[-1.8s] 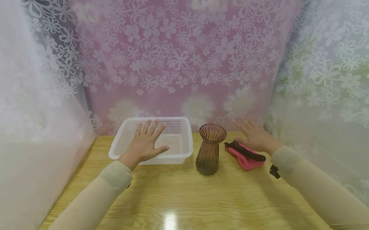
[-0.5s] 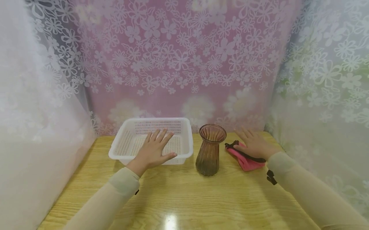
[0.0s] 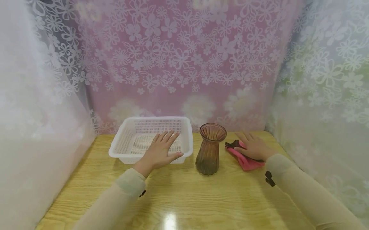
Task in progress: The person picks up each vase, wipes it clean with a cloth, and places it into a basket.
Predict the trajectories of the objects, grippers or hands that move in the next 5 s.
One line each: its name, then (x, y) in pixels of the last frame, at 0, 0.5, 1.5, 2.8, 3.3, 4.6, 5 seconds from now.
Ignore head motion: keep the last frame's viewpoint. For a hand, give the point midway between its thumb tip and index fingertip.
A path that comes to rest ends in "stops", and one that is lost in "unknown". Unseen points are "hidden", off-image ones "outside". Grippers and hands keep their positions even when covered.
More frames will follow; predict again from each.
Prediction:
pink cloth with dark trim: (245, 157) (245, 157) (243, 156) (242, 158) (243, 152) (238, 140) (237, 135)
left hand: (184, 142) (193, 139) (209, 129) (214, 129) stops
right hand: (238, 140) (239, 142) (238, 146) (237, 148) (239, 141) (238, 129) (241, 125)

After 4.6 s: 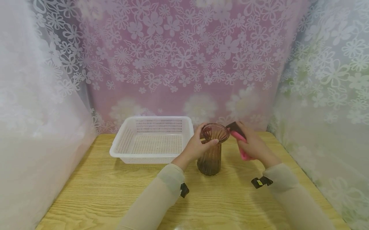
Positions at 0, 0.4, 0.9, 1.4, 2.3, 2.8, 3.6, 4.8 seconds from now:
pink cloth with dark trim: (241, 141) (240, 136) (236, 137) (231, 140) (228, 143) (226, 146) (223, 153) (222, 161)
right hand: (241, 129) (244, 126) (244, 128) (237, 132) (236, 135) (233, 136) (227, 145) (228, 149)

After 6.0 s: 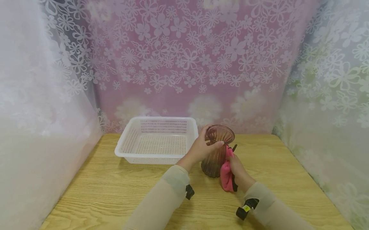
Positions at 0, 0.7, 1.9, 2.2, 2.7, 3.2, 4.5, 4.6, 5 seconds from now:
pink cloth with dark trim: (228, 169) (232, 167) (243, 147) (242, 145) (239, 142) (237, 141) (234, 144) stops
right hand: (230, 157) (236, 157) (250, 136) (249, 133) (246, 134) (245, 133) (242, 135) (241, 135) (237, 139)

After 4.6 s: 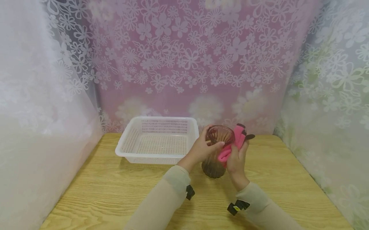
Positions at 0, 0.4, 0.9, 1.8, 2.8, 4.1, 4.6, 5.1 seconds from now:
pink cloth with dark trim: (234, 144) (233, 146) (231, 150) (228, 156) (227, 163) (229, 169) (231, 171) (234, 171)
right hand: (242, 136) (238, 139) (237, 141) (236, 145) (235, 150) (232, 156) stops

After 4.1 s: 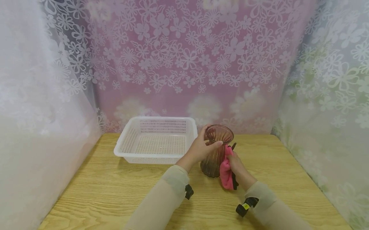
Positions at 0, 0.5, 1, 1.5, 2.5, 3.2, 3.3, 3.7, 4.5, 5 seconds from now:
pink cloth with dark trim: (227, 168) (229, 170) (232, 170) (236, 164) (242, 151) (244, 143) (244, 142) (243, 140) (235, 142) (234, 143)
right hand: (230, 155) (230, 157) (231, 157) (235, 151) (243, 138) (249, 131) (250, 130) (251, 131) (241, 136) (240, 136)

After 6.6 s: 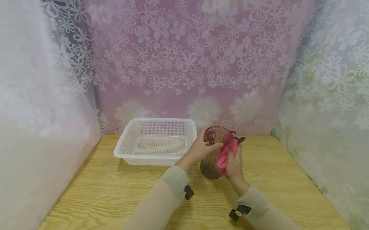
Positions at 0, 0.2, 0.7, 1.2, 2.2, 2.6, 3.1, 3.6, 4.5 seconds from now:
pink cloth with dark trim: (227, 156) (226, 157) (225, 162) (225, 164) (226, 169) (227, 170) (228, 170) (229, 169) (233, 165)
right hand: (233, 145) (233, 145) (234, 148) (233, 150) (230, 155) (230, 156) (230, 156) (231, 155) (235, 150)

